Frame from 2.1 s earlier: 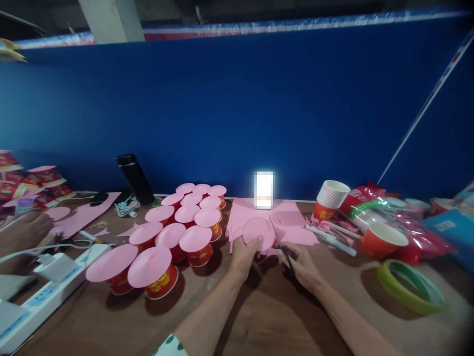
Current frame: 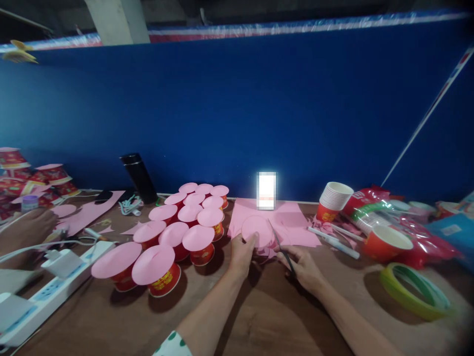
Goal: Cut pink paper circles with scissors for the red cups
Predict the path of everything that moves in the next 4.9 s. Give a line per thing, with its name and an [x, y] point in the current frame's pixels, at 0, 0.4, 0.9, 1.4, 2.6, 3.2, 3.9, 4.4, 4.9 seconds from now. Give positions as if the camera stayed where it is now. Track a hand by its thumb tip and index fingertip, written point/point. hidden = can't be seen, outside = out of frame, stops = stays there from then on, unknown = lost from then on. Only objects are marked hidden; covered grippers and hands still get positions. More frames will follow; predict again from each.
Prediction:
black-handled scissors: [283, 250] [282, 250] [281, 249] [292, 243] [322, 251] [321, 240] [324, 241] [316, 239] [316, 239]
pink paper circle: [256, 231] [256, 232] [254, 230] [256, 229] [258, 232] [260, 232] [243, 226] [247, 225] [250, 225]
pink paper trimmings: [268, 252] [268, 252] [268, 253] [268, 251] [274, 251] [274, 251] [274, 251] [275, 246] [288, 236]
left hand: [258, 233]/[255, 239] [257, 232]/[255, 238] [255, 231]/[253, 235] [258, 231]/[254, 231] [262, 239]/[255, 239] [260, 238]/[255, 240] [244, 231]/[240, 234] [248, 231]/[242, 237] [250, 232]/[244, 235]
right hand: [278, 256]/[273, 251] [278, 255]/[273, 251] [279, 253]/[275, 250] [281, 249]/[277, 243] [290, 244]/[294, 242] [303, 238]/[303, 228] [317, 243]/[317, 233] [272, 244]/[280, 230] [299, 236]/[292, 233]

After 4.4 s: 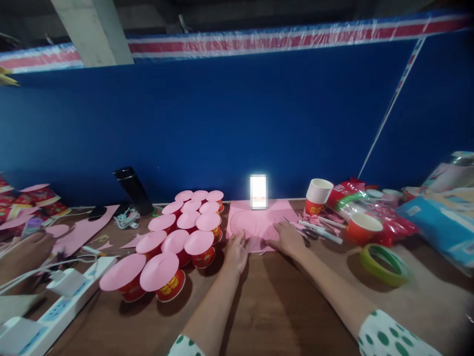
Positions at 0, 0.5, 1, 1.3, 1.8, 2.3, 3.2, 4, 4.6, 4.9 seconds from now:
pink paper trimmings: [270, 241] [281, 232] [274, 235] [282, 228] [278, 228] [271, 224] hidden [322, 214] [314, 221] [321, 222]
right hand: [267, 240]/[274, 227] [290, 231]/[284, 229] [274, 239]/[273, 228] [287, 230]/[283, 228] [278, 230]/[278, 228] [273, 224]/[269, 222] unknown

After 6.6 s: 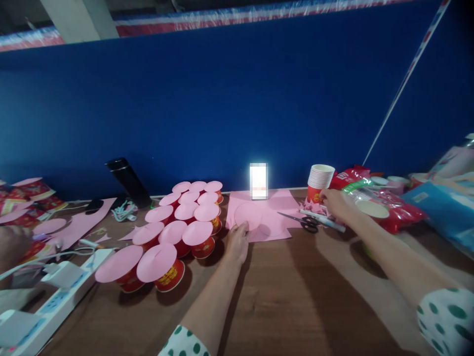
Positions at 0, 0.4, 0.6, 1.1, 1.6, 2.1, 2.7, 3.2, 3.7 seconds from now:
pink paper circle: [247, 217] [247, 217] [248, 218] [247, 217] [247, 218] [249, 217] [257, 220] [266, 229] [246, 218]
white marker pen: [315, 216] [315, 216] [309, 213] [300, 209] [292, 233] [304, 228] [308, 230] stops
left hand: [249, 222]/[242, 227] [249, 222]/[243, 228] [249, 222]/[243, 228] [249, 223]/[243, 228] [250, 222]/[243, 229] [250, 223]/[244, 229] [257, 223]/[255, 225] [265, 228]/[263, 229] [244, 220]/[240, 221]
right hand: [323, 199]/[320, 198] [311, 208]/[312, 208] [312, 211]/[309, 212] [301, 209]/[299, 208] [292, 233]/[292, 235] [304, 227]/[300, 225] [270, 230]/[269, 220] [274, 234]/[272, 228] [313, 213]/[312, 212]

